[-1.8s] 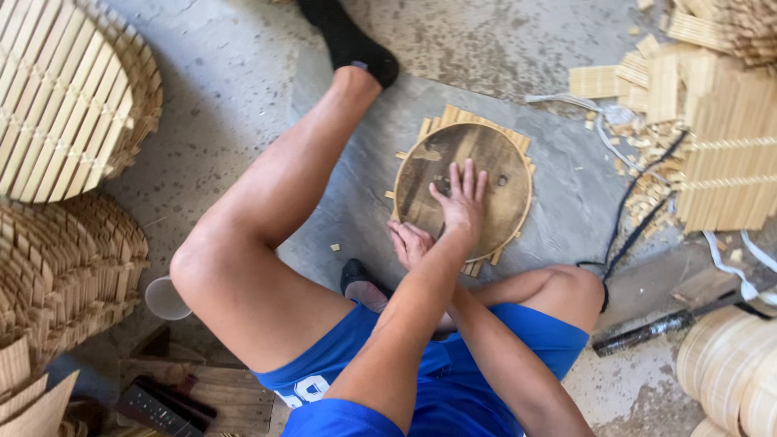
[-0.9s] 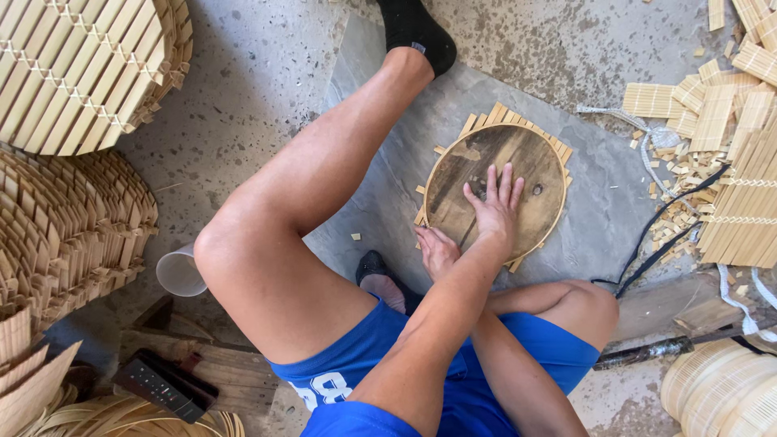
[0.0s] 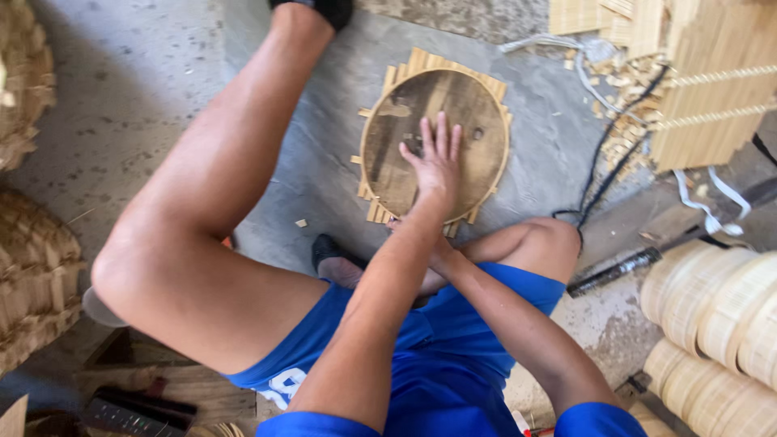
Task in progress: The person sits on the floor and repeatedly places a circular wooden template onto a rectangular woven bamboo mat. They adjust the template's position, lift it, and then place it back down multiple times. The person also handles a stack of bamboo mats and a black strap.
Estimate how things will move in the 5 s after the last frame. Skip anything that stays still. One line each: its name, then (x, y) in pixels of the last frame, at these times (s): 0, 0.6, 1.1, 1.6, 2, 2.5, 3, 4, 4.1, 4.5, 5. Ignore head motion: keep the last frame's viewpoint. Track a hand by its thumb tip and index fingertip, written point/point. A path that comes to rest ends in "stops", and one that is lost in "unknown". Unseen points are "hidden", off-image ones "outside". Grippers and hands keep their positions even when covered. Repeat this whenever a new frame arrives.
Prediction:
round wooden template: (435, 147) (437, 155) (454, 171) (433, 141) outside stops
woven bamboo slat mat: (433, 144) (433, 144) (433, 144) (433, 144) (438, 161) (421, 145) outside outside stops
woven bamboo slat mat: (716, 91) (716, 91) (716, 91) (716, 91) (716, 91) (716, 91) (716, 91) (716, 91) (716, 91) outside outside
small marking pen: hidden hidden (520, 167) (510, 154) (493, 167) (496, 146) (474, 158) (467, 144) hidden hidden hidden
left hand: (446, 167)/(457, 125) (434, 166)/(451, 129) (435, 201)/(434, 141) (336, 125)/(346, 126) (354, 100)/(352, 113) (364, 135)/(364, 137) outside (566, 55)/(560, 63) (600, 68)/(596, 71) (619, 90)/(611, 89) (694, 76)/(698, 80)
right hand: (400, 237)/(391, 226) (472, 236)/(458, 233) (524, 172)/(522, 162) (523, 157)/(509, 156) (507, 162)/(495, 160) (510, 141)/(496, 143) (478, 144)/(467, 144) (468, 144)/(467, 144) (467, 142)/(466, 143) (475, 149)/(472, 151) (491, 141)/(484, 146)

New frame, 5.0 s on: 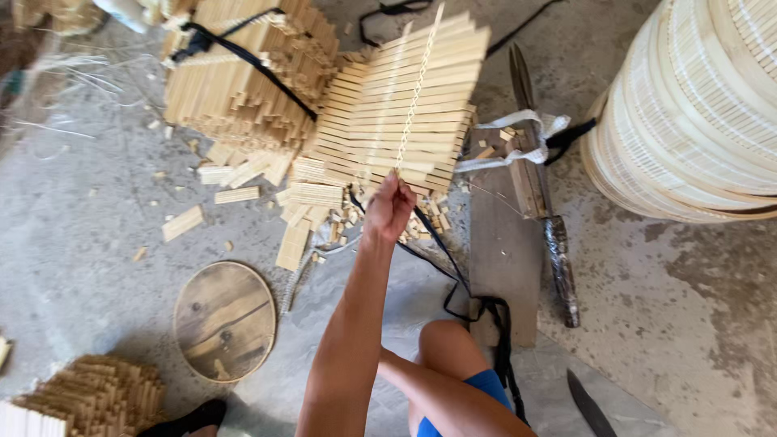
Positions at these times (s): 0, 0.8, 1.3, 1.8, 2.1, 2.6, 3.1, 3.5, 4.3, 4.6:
round wooden template: (225, 322) (225, 322) (225, 322) (202, 300) (242, 343) (316, 399) (319, 393) (320, 390) (320, 386) (319, 382)
woven bamboo slat mat: (419, 103) (322, 395) (319, 373) stops
small marking pen: hidden (373, 314) (372, 315) (375, 311) (376, 320) (378, 336) (381, 333) (381, 328) stops
left hand: (390, 174)/(394, 173) outside (241, 387)/(245, 378) (219, 335)/(223, 338) (223, 401)/(226, 399) (281, 436)/(282, 426) (283, 434)/(286, 432) (286, 434)/(289, 431) (286, 432)/(289, 429) (283, 429)/(288, 425)
right hand: (373, 312)/(377, 315) (374, 303)/(376, 308) (371, 310)/(374, 311) (373, 306)/(376, 307) (371, 302)/(370, 305) (375, 333)/(377, 339) (380, 327)/(383, 332) (378, 324)/(380, 329) (382, 324)/(384, 327) (388, 317)/(390, 323)

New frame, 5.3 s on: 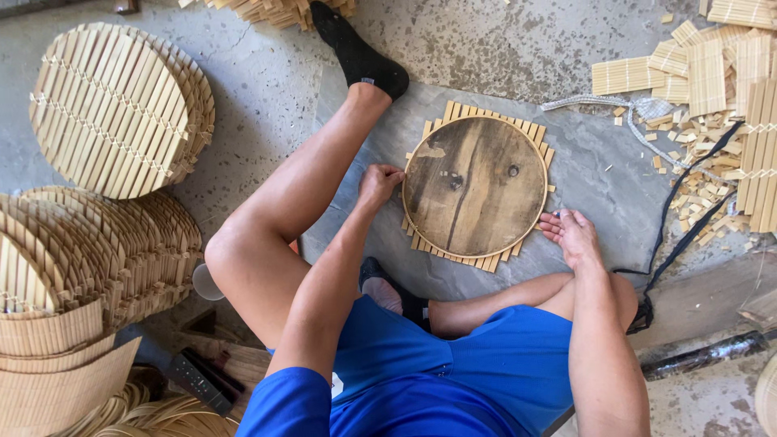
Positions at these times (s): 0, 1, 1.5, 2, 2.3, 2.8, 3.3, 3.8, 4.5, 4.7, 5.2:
small marking pen: (559, 214) (562, 213) (563, 214) (565, 211) (564, 212) (564, 214) (563, 217) (566, 210) (572, 207) (575, 203) (469, 137)
left hand: (403, 175)/(401, 173) (402, 176)/(402, 174) (404, 178)/(403, 175) (405, 177)/(404, 174) (403, 179)/(402, 175) (408, 178)/(407, 175) (410, 186)/(409, 184) (413, 181)/(412, 178) (420, 175)/(414, 164) (472, 211)/(479, 165) (479, 187)/(487, 156)
right hand: (565, 210)/(556, 213) (568, 210)/(560, 213) (569, 210)/(560, 214) (571, 209)/(562, 212) (569, 209)/(560, 212) (571, 211)/(561, 215) (571, 213)/(558, 217) (576, 205)/(564, 210) (581, 205)/(572, 209) (584, 199)/(579, 199) (472, 136)/(472, 132)

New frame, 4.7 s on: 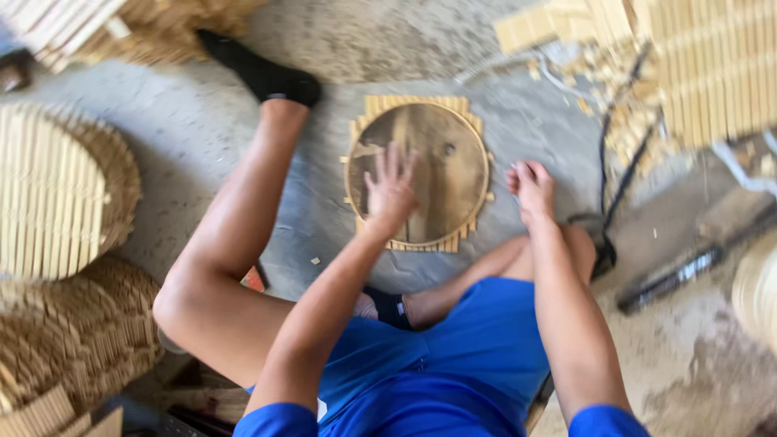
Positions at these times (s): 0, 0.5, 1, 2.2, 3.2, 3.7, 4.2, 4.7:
round wooden template: (416, 174) (413, 163) (414, 155) (417, 174) (416, 176) (424, 173) (427, 156) (430, 155)
small marking pen: (512, 170) (391, 129) (341, 138) (468, 112) (490, 201) (431, 214) (373, 228) (366, 227)
left hand: (414, 201)/(409, 154) (415, 175)/(416, 143) (417, 177)/(419, 148) (426, 189)/(421, 151) (427, 217)/(422, 152) (424, 185)/(427, 148) (427, 167)/(429, 131) (433, 169)/(432, 127)
right hand: (519, 164)/(515, 166) (393, 127)/(393, 123) (343, 133)/(343, 131) (468, 116)/(470, 112) (493, 203)/(494, 201) (419, 234)/(422, 226) (393, 240)/(395, 232) (369, 236)/(368, 228)

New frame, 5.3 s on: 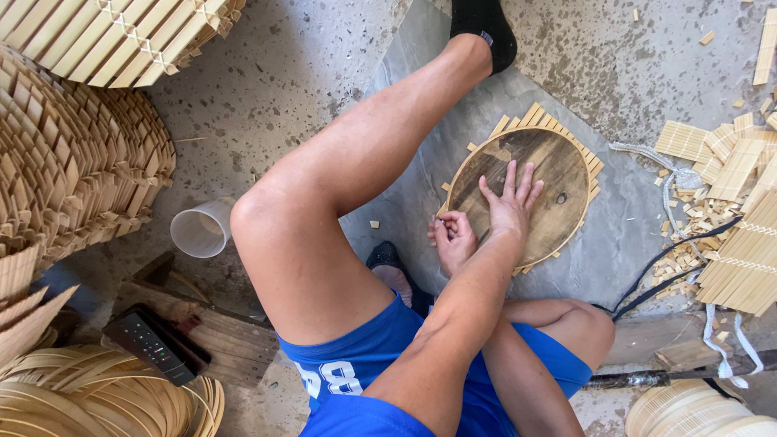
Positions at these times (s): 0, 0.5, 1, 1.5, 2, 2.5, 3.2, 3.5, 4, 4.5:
round wooden template: (518, 198) (519, 199) (519, 203) (515, 205) (515, 200) (509, 200) (536, 208) (556, 223) (529, 234) (589, 132)
small marking pen: (437, 220) hidden hidden hidden hidden hidden hidden hidden (535, 236) (552, 236)
left hand: (514, 215)/(543, 178) (515, 218)/(543, 181) (514, 225)/(542, 184) (510, 223)/(540, 183) (511, 222)/(539, 181) (498, 217)/(532, 185) (479, 237)/(513, 179) (480, 241)/(514, 180) (419, 182)/(405, 161) (459, 89)/(469, 94)
right hand: (436, 222)/(439, 218) (432, 224)/(430, 213) (439, 206)/(437, 197) (437, 223)/(434, 216) (438, 227)/(435, 219) (445, 264)/(441, 257) (492, 282)/(480, 271) (528, 262)/(522, 256) (546, 237)/(536, 235) (562, 240)/(551, 235)

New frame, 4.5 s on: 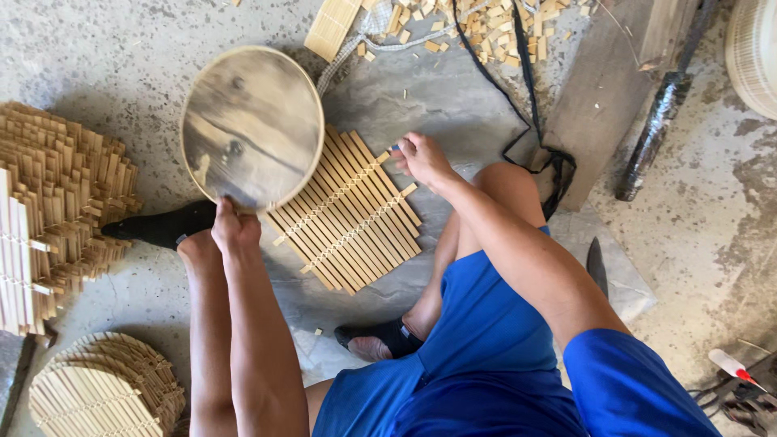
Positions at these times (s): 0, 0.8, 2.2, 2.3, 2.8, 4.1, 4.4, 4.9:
round wooden template: (251, 129) (189, 82) stops
woven bamboo slat mat: (344, 214) (319, 206) outside stops
woven bamboo slat mat: outside outside outside outside outside (333, 214) (334, 207) (338, 197)
small marking pen: (395, 149) (389, 148) (346, 163) hidden hidden (393, 161) (393, 168) (393, 159)
left hand: (221, 197)/(227, 189) (259, 235)/(266, 240) (345, 38)/(352, 49) (403, 19)/(406, 30) outside (270, 263)/(267, 258) (272, 240)/(277, 234) (219, 163)/(222, 161)
right hand: (401, 142)/(397, 147) (396, 138)/(391, 148) (347, 161)/(347, 157) (342, 158)/(342, 154) (344, 154)/(343, 153) (393, 155)/(391, 158) (390, 160)/(388, 163) (394, 151)/(394, 156)

